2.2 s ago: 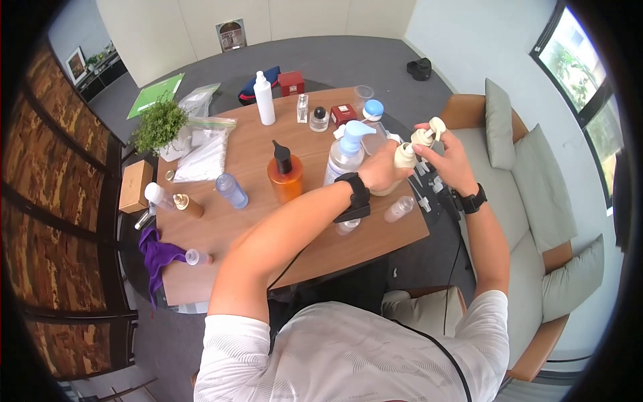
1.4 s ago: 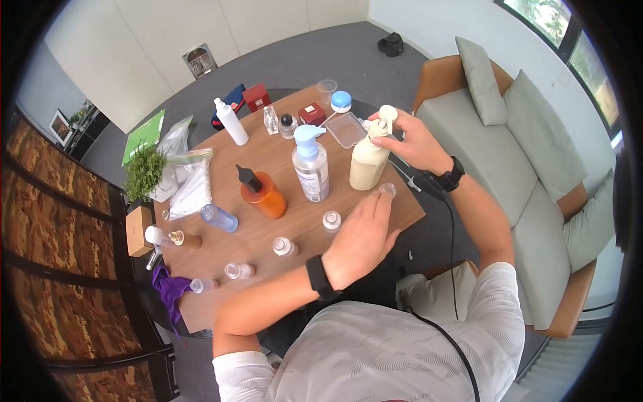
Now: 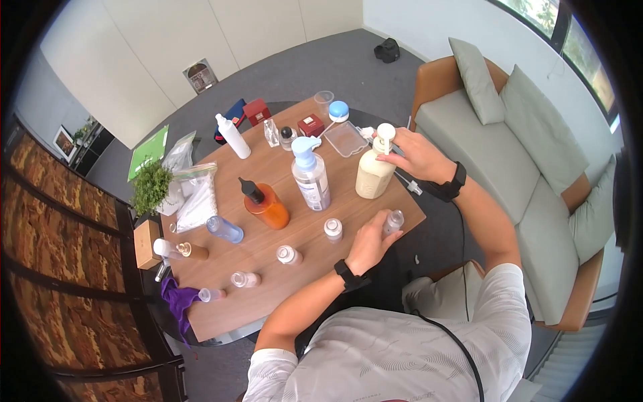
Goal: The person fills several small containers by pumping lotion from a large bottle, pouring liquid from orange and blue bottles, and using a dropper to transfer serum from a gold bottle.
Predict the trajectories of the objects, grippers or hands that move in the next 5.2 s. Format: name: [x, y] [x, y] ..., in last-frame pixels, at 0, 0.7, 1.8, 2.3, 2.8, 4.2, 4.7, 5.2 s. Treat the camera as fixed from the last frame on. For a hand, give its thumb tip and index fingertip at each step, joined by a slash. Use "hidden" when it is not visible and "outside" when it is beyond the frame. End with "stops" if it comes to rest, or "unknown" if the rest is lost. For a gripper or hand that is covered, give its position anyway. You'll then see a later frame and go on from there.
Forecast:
cream lotion bottle: [375, 175] [385, 185] [391, 183] stops
cream pump head: [383, 143] [395, 158] [424, 133] [430, 128] [439, 128] stops
small clear bottle: [392, 223] [392, 232] [362, 193] [361, 173] [367, 170] [371, 166] stops
left hand: [400, 233]/[391, 214] [398, 241]/[394, 220] [370, 208]/[361, 180] [370, 188]/[358, 162] [371, 185]/[363, 160] [367, 181]/[365, 154] [367, 180]/[366, 153] unknown
right hand: [380, 159]/[373, 135] [391, 175]/[390, 154] [417, 148]/[417, 125] [422, 141]/[424, 118] [430, 142]/[433, 118] [429, 143]/[431, 120] unknown

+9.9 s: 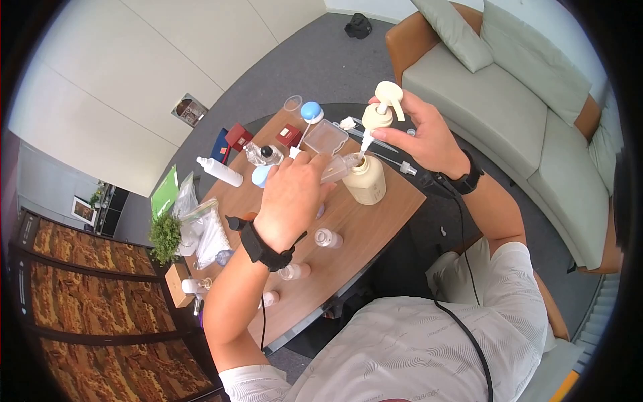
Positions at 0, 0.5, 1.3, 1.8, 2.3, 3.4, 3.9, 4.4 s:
cream pump head: [380, 113] [379, 114] [375, 115] [375, 116] [375, 114] [378, 111] [374, 114] [364, 120]
left hand: [328, 186]/[328, 156] [327, 185]/[327, 157] [325, 182]/[327, 155] [322, 181]/[329, 154] [320, 172]/[329, 149] [323, 165]/[335, 143] [323, 171]/[332, 146] [332, 189]/[322, 164]
right hand: [377, 134]/[371, 105] [376, 134]/[372, 106] [374, 138]/[367, 105] [372, 138]/[369, 110] [374, 135]/[369, 106] [376, 134]/[373, 105] [373, 135]/[368, 103] [365, 142]/[360, 117]

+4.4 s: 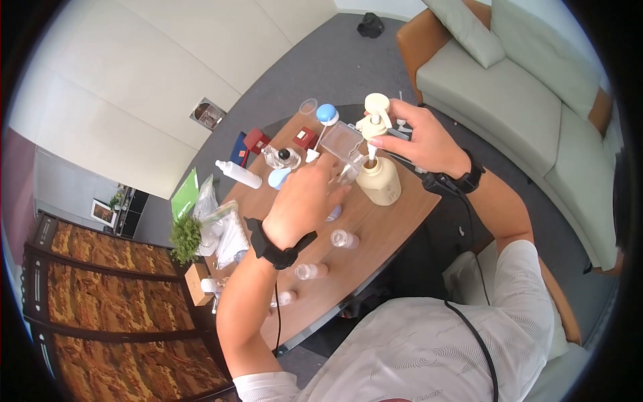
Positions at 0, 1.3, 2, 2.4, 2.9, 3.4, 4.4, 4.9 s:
cream pump head: [374, 122] [366, 158] stops
small clear bottle: [347, 173] [377, 214] [372, 221] stops
left hand: [345, 190]/[335, 166] [386, 218]/[368, 206] [375, 226]/[330, 191] [382, 188]/[356, 160] [380, 183]/[362, 167] [381, 183]/[361, 163] [381, 183]/[364, 169] [382, 183]/[364, 167]
right hand: [375, 143]/[370, 119] [368, 175]/[363, 152] [373, 173]/[364, 153] [375, 173]/[367, 150] [371, 172]/[366, 152] [369, 174]/[360, 153] stops

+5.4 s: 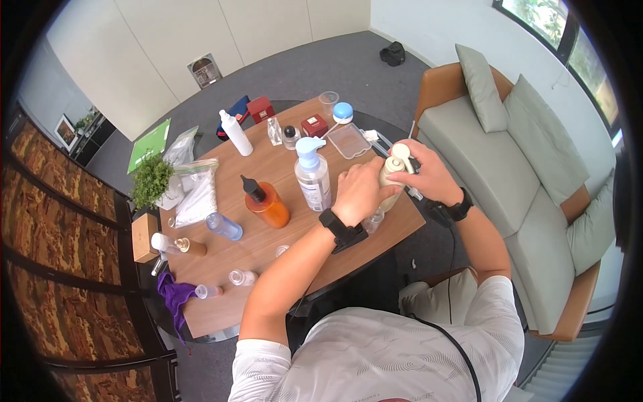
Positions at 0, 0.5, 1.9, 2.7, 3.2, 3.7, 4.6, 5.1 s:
cream lotion bottle: [389, 186] [389, 185] [364, 169] [354, 161] stops
cream pump head: [397, 161] [396, 161] [373, 133] stops
small clear bottle: [373, 221] [373, 221] [373, 221] [373, 221] [381, 206] [354, 218] stops
large clear labeled bottle: [313, 183] [313, 183] [313, 183] [313, 183] [313, 183] [313, 183] [314, 190] [315, 199]
left hand: [398, 190]/[383, 169] [397, 189]/[383, 164] [384, 254]/[376, 227] [344, 297]/[340, 279] [330, 302]/[331, 286] [330, 304]/[331, 288] [312, 270]/[297, 232] [321, 194]/[304, 167]
right hand: [393, 176]/[391, 151] [392, 177]/[391, 153] [371, 149]/[370, 138] [384, 218]/[391, 175] [375, 216]/[386, 197] [392, 221]/[395, 210] [306, 177]/[315, 153] [306, 182]/[317, 158]

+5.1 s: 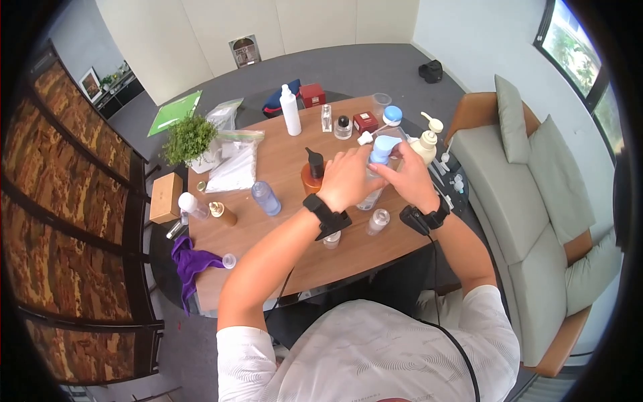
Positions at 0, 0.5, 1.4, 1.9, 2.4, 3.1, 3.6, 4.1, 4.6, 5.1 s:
left hand: [383, 181]/[369, 153] [384, 179]/[371, 153] [385, 182]/[370, 150] [385, 184]/[370, 156] [383, 204]/[376, 175] [441, 329]/[448, 312] [451, 333]/[467, 313] [387, 246]/[369, 210] [386, 229]/[375, 213] [386, 228]/[379, 206]

